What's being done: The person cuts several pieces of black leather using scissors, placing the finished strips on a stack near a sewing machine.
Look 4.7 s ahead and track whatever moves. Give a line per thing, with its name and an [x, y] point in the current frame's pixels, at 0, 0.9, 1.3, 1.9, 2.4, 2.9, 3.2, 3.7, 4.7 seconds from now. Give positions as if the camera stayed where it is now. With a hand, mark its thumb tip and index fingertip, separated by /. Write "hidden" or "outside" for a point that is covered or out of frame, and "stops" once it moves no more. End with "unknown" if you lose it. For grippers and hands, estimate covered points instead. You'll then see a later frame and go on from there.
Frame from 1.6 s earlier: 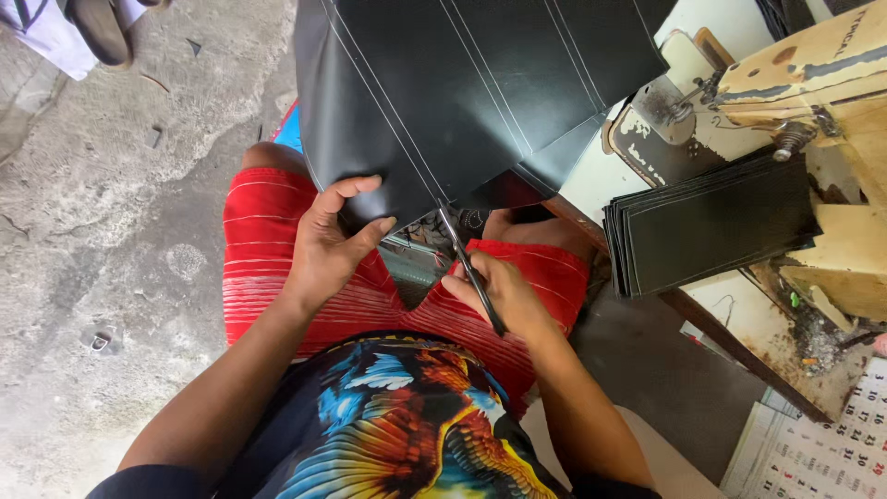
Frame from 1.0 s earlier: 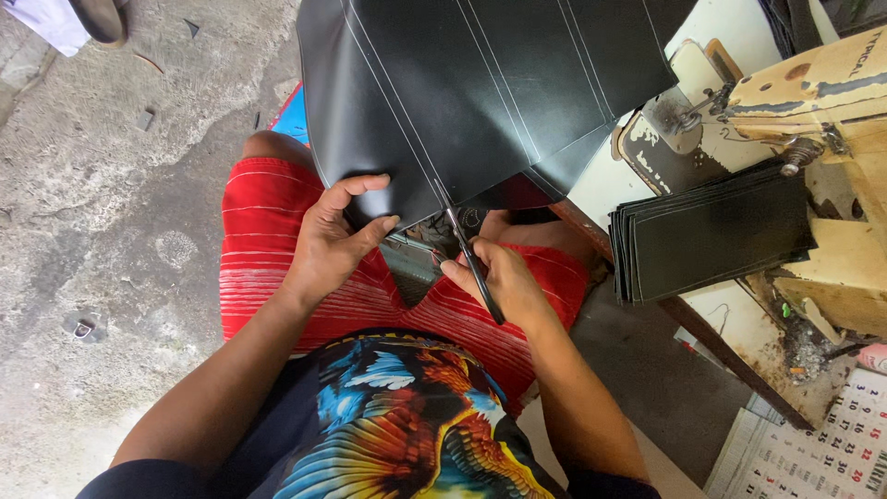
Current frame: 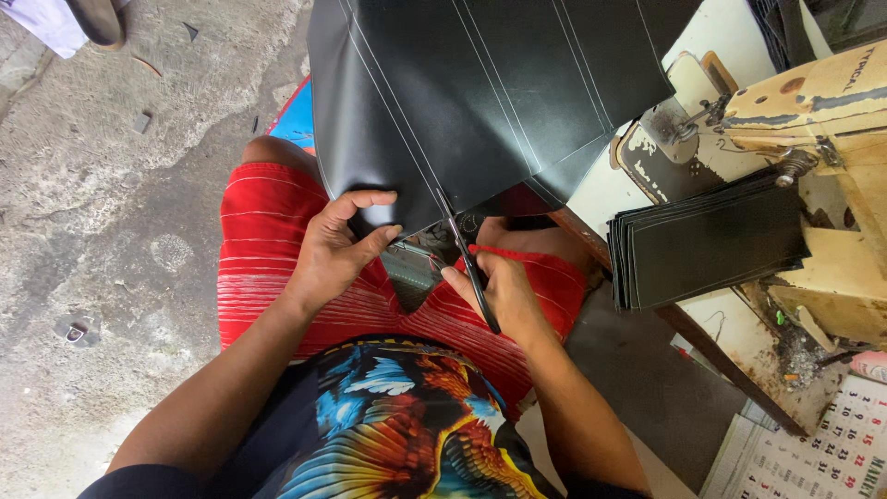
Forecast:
black-handled scissors: [463, 251] [456, 240] [455, 236] [449, 230] [444, 223] [437, 214] [435, 210] [430, 202] [423, 189]
black leather sheet with white lines: [474, 97] [465, 86] [464, 84] [458, 80] [451, 79] [441, 78] [442, 74] [433, 76] [428, 77]
left hand: [398, 232]/[390, 195] [396, 235]/[391, 200] [393, 230]/[393, 202] [392, 231]/[382, 183] [387, 235]/[375, 185] [384, 229]/[370, 176] [387, 232]/[373, 181] [373, 220]/[352, 161] [363, 213]/[336, 151]
right hand: [442, 271]/[469, 288] [426, 254]/[453, 274] [424, 254]/[455, 275] [420, 238]/[448, 261] [421, 242]/[444, 257] [417, 234]/[442, 242] [425, 233]/[442, 242] [427, 231]/[437, 231] [419, 221]/[432, 224]

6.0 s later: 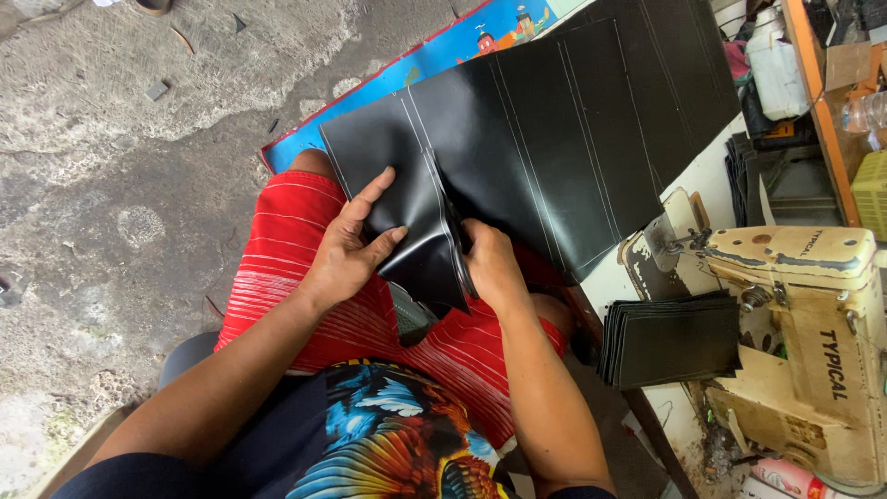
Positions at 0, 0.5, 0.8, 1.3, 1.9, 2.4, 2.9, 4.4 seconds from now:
black-handled scissors: [455, 223] [452, 225] [445, 213] [443, 209] [437, 193] [426, 168] [428, 165] [648, 419]
black leather sheet with white lines: [510, 164] [509, 164] [509, 161] [509, 159] [511, 158] [518, 160] [530, 165] [559, 168]
black leather strip: hidden hidden hidden hidden hidden hidden [379, 188] [689, 354]
left hand: [404, 234]/[392, 175] [394, 224]/[385, 172] [400, 229]/[385, 170] [399, 229]/[384, 171] [399, 230]/[382, 171] [401, 232]/[383, 173] [397, 229]/[380, 172] [526, 308]/[508, 299]
right hand: [440, 247]/[452, 252] [450, 254]/[459, 263] [433, 232]/[447, 238] [439, 234]/[452, 242] [431, 216]/[446, 227] [420, 197]/[434, 205] [427, 193]/[435, 205] [613, 397]/[621, 401]

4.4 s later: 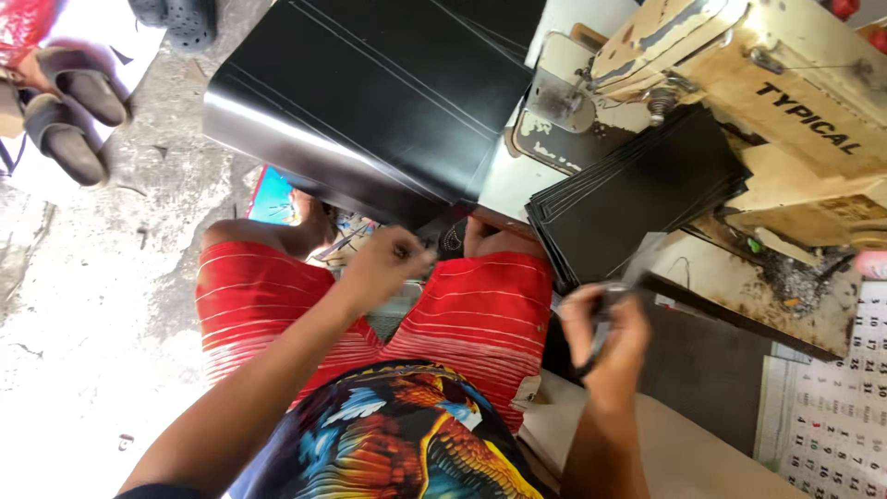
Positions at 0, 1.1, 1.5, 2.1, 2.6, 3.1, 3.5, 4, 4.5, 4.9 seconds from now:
black-handled scissors: [617, 294] [432, 302] [412, 288] [402, 282] [401, 277] [395, 269] [397, 266] [390, 258] stops
black leather sheet with white lines: [374, 104] [360, 129] [367, 137] [361, 142] [359, 140] [357, 137] [359, 137] [358, 137] [343, 143] [345, 147]
left hand: [432, 253]/[420, 253] [382, 276]/[377, 247] [362, 238]/[367, 241] [371, 247]/[370, 246] [369, 243]/[367, 242] [373, 252]/[368, 251] [375, 258]/[367, 249] [371, 262]/[350, 234] [331, 263]/[310, 220] [335, 273]/[318, 231]
right hand: [570, 291]/[582, 290] [412, 330]/[425, 325] [389, 311]/[407, 310] [377, 300]/[403, 307] [382, 299]/[406, 314] [375, 289]/[401, 299] [379, 289]/[404, 302] [370, 277]/[392, 290] [378, 289]/[403, 304] [381, 283]/[398, 296]

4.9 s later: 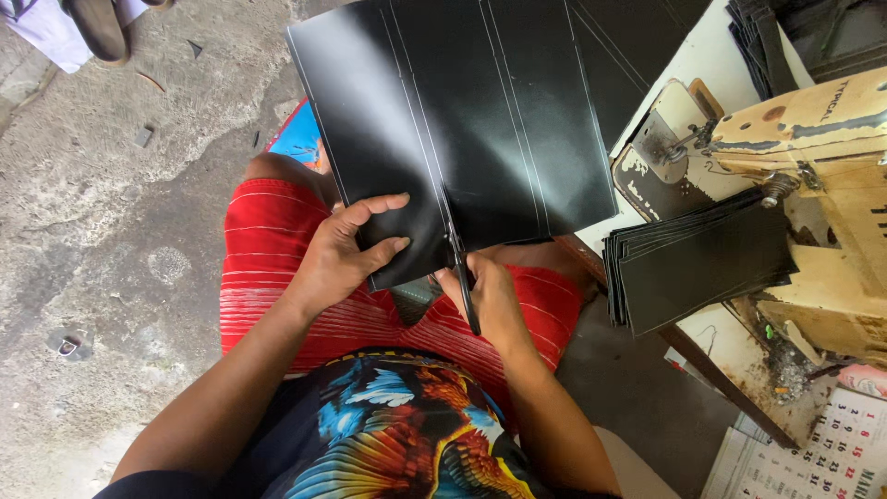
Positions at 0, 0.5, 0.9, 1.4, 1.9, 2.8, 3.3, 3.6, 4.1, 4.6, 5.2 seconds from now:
black-handled scissors: [456, 249] [456, 248] [454, 240] [450, 233] [451, 233] [444, 214] [442, 208] [433, 192] [434, 192] [428, 180] [420, 159]
black leather sheet with white lines: [456, 125] [454, 128] [453, 127] [450, 131] [450, 134] [448, 139] [450, 139] [449, 138] [450, 141] [449, 142] [456, 143]
left hand: [404, 248]/[401, 201] [399, 233]/[402, 193] [399, 238]/[397, 193] [396, 234]/[393, 182] [386, 223]/[386, 182] [384, 225]/[373, 170] [376, 215]/[372, 170] [383, 225]/[365, 161] [372, 216]/[359, 162] [369, 224]/[345, 158] [367, 230]/[340, 162]
right hand: [439, 270]/[450, 287] [438, 268]/[450, 286] [434, 264]/[454, 277] [435, 254]/[450, 265] [437, 268]/[446, 272] [434, 244]/[449, 248] [433, 237]/[446, 246] [419, 218]/[436, 220] [428, 216]/[441, 223] [425, 211]/[438, 215] [414, 190]/[429, 196]

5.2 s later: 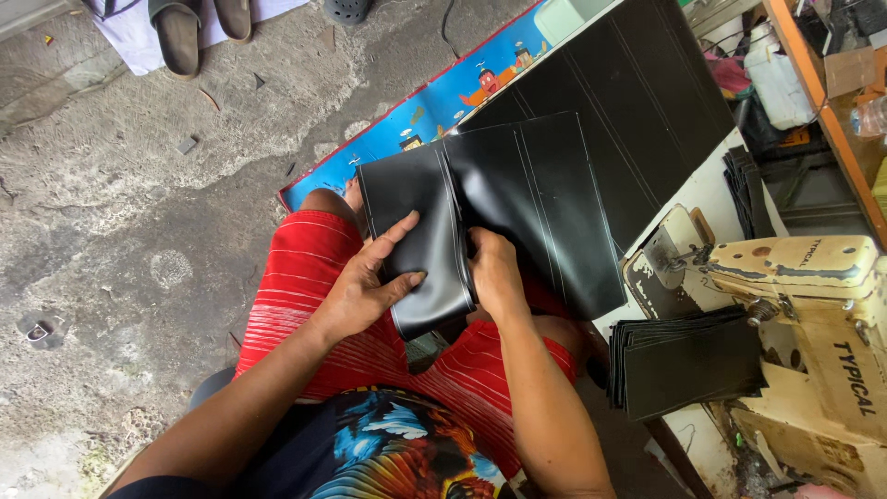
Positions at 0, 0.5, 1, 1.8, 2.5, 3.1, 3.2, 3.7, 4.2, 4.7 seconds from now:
black-handled scissors: [464, 226] [460, 214] [469, 210] [855, 457] [564, 380] [507, 370] [505, 372] [504, 368] [497, 356] [495, 346]
black leather sheet with white lines: [504, 222] [516, 222] [540, 216] [540, 216] [540, 225] [529, 207] [533, 212] [526, 209] [509, 202] [514, 207]
black leather strip: hidden [410, 228] [414, 233] [738, 386] [704, 380] stops
left hand: [421, 280]/[414, 219] [418, 282]/[411, 218] [415, 285]/[415, 222] [664, 395]/[687, 371] [501, 239]/[520, 197] [495, 351]/[499, 308] [516, 339]/[516, 304] [505, 296]/[495, 285] [493, 299]/[481, 288] [505, 300]/[488, 293]
right hand: [454, 251]/[464, 259] [447, 235]/[457, 241] [457, 232]/[459, 246] [858, 423]/[873, 434] [527, 379]/[536, 378] [481, 383]/[486, 384] [478, 383]/[480, 387] [482, 370]/[485, 371] [473, 366]/[477, 374] [473, 353]/[479, 368]

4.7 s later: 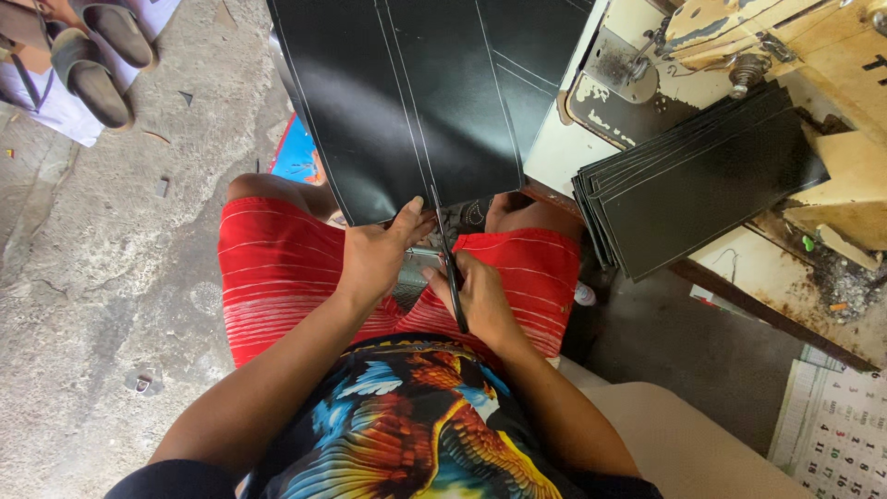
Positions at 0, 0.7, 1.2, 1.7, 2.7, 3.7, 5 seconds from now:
black leather sheet with white lines: [402, 91] [400, 95] [400, 101] [401, 111] [394, 125] [403, 155] [405, 165]
left hand: [423, 200]/[417, 201] [424, 213]/[416, 196] [376, 206]/[291, 144] [394, 233]/[387, 188] [385, 221]/[366, 168] [393, 240]/[380, 183] [381, 228]/[374, 175]
right hand: [423, 268]/[441, 281] [422, 260]/[446, 277] [426, 272]/[449, 296] [423, 263]/[446, 284] [430, 268]/[451, 291] [421, 267]/[434, 268] [422, 263]/[433, 265]

